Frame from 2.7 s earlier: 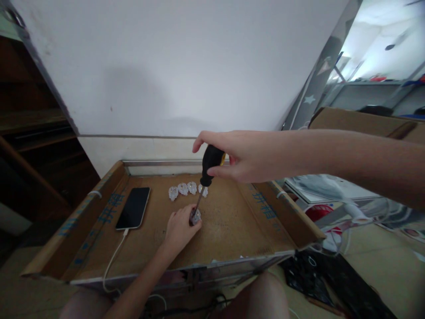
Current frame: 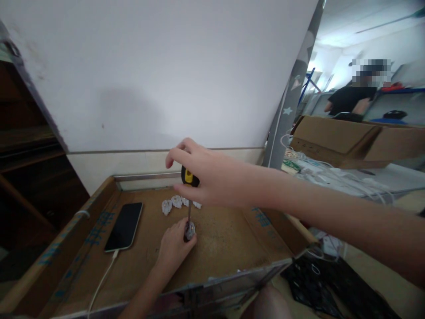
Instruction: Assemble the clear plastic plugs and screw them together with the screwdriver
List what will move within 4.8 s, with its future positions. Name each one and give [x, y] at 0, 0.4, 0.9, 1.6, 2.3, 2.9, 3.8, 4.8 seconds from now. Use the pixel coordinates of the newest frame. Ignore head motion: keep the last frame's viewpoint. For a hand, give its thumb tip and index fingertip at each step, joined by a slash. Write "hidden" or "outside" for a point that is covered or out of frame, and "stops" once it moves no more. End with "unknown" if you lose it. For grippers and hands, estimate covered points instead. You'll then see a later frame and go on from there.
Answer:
black and yellow screwdriver: [191, 184] [188, 193] [199, 192] [194, 188] [193, 193] [259, 173] [256, 185] [304, 251]
clear plastic plug: [191, 230] [190, 230] [190, 230] [190, 231] [190, 229] [191, 228] [210, 203] [209, 200]
clear plastic plug: [185, 200] [185, 200] [185, 200] [185, 200] [185, 200] [185, 200] [185, 200] [195, 197]
clear plastic plug: [197, 204] [197, 204] [197, 204] [197, 204] [197, 204] [197, 204] hidden [206, 197]
left hand: [191, 233]/[190, 222] [191, 233]/[191, 222] [191, 234]/[191, 221] [192, 234]/[191, 222] [192, 233]/[192, 223] [192, 232]/[192, 218] [213, 207]/[214, 199] [196, 199]/[195, 190]
right hand: [177, 185]/[167, 167] [177, 192]/[162, 181] [182, 162]/[175, 158] [184, 147]/[184, 155] [174, 165]/[183, 169] [279, 124]/[276, 148] [265, 154]/[265, 167] [350, 267]/[346, 268]

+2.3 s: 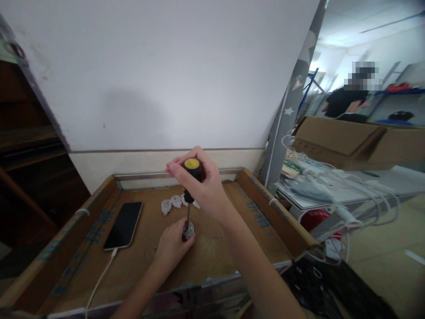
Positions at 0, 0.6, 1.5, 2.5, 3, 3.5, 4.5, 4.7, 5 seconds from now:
black and yellow screwdriver: [189, 192] [256, 173] [255, 186] [303, 253] [264, 250] [232, 248] [243, 219] [232, 205] [230, 201]
clear plastic plug: [189, 229] [190, 228] [210, 204] [209, 201] [228, 201] [233, 202] stops
clear plastic plug: [166, 206] [166, 206] [166, 206] hidden hidden [190, 212] [188, 220] [188, 222] [187, 225]
clear plastic plug: [184, 199] [184, 199] [184, 199] [195, 197] [211, 201] stops
clear plastic plug: [197, 205] [197, 205] hidden [206, 196] [221, 201] [220, 205] stops
left hand: [192, 233]/[191, 224] [191, 232]/[191, 218] [213, 208]/[214, 199] [196, 199]/[195, 190] [211, 203]/[209, 189] [190, 211]/[189, 203] [188, 226]/[187, 214] [190, 227]/[189, 214] [191, 229]/[189, 219]
right hand: [171, 165]/[180, 169] [276, 124]/[273, 148] [264, 154]/[264, 167] [350, 270]/[346, 272] unknown

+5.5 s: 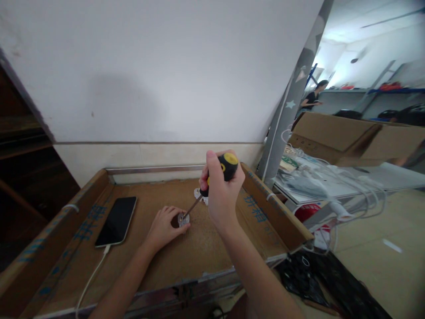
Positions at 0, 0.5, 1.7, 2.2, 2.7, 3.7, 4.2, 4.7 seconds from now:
black and yellow screwdriver: [207, 187] [208, 176] [209, 176] [209, 179] [206, 180] [202, 178] [198, 179] [193, 178]
clear plastic plug: [183, 220] [185, 220] [194, 220] [194, 220] [194, 220] [188, 219] stops
left hand: [188, 224]/[186, 214] [188, 225]/[186, 214] [117, 223]/[109, 213] [114, 226]/[107, 216] [151, 218]/[145, 202] [189, 225]/[187, 211] stops
right hand: [210, 151]/[213, 167] [214, 135]/[215, 152] [206, 142]/[210, 157] [210, 142]/[213, 156] [202, 144]/[213, 155] [199, 161]/[197, 162] [184, 141]/[187, 145] [175, 147]/[183, 142]

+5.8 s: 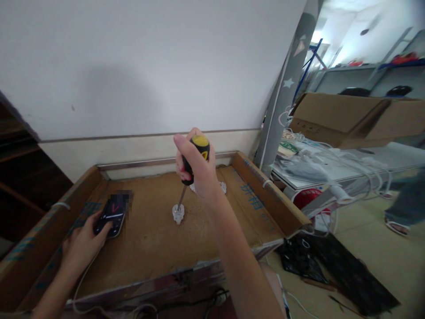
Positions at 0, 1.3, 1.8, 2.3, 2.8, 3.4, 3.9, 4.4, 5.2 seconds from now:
black and yellow screwdriver: [188, 175] [178, 156] [180, 161] [175, 159] [176, 169] [168, 166] [168, 169] [163, 172] [151, 137]
left hand: [108, 219]/[101, 213] [110, 208]/[102, 200] [109, 221]/[103, 210] unknown
right hand: [171, 132]/[190, 152] [154, 134]/[167, 136] [162, 133]/[172, 137] [153, 134]/[162, 132] [151, 115]/[173, 137] [134, 114]/[158, 135] [123, 109]/[159, 137] [113, 105]/[154, 139] [124, 115]/[140, 114]

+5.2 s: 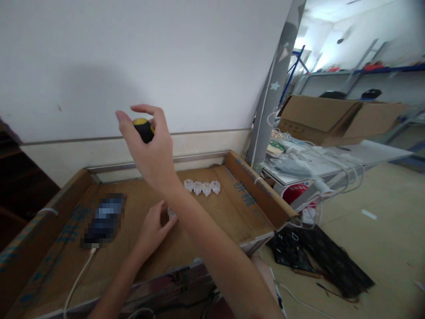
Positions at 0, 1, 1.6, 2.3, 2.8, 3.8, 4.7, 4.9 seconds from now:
black and yellow screwdriver: [146, 137] [171, 164] [176, 165] [175, 154] [173, 165] [156, 178] [170, 161] [171, 164]
left hand: [170, 217]/[167, 204] [178, 214]/[176, 204] [178, 214]/[175, 202] [177, 214]/[176, 204] [178, 214]/[175, 204] [175, 214]/[172, 202] [98, 223]/[89, 215] [104, 217]/[94, 208]
right hand: [119, 115]/[135, 115] [148, 117]/[150, 127] [157, 118]/[169, 134] [146, 120]/[156, 135] [159, 115]/[169, 137] [126, 120]/[143, 151] [170, 97]/[163, 131] [147, 108]/[168, 126]

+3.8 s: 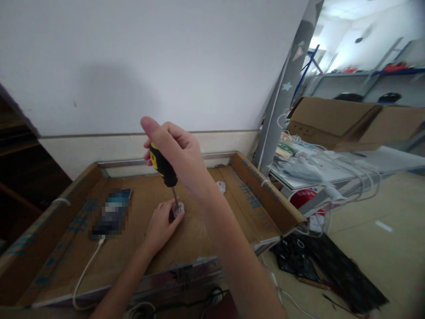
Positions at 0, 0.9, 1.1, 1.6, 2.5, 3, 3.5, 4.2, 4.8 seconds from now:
black and yellow screwdriver: [168, 175] [180, 159] [180, 161] [179, 148] [183, 154] [185, 151] [194, 171] [182, 175] [194, 164]
left hand: [180, 212]/[177, 201] [106, 216]/[98, 208] [112, 211]/[103, 201] [181, 208]/[182, 204] [181, 208]/[180, 206] [176, 207]/[175, 198] [105, 218]/[99, 212] [141, 212]/[133, 197] [180, 208]/[183, 200]
right hand: [143, 116]/[155, 148] [184, 95]/[175, 128] [161, 105]/[179, 124] [163, 125]/[173, 119] [164, 117]/[184, 112] [178, 122]/[183, 119] [180, 117]/[196, 142] [154, 131]/[171, 152] [190, 129]/[194, 126]

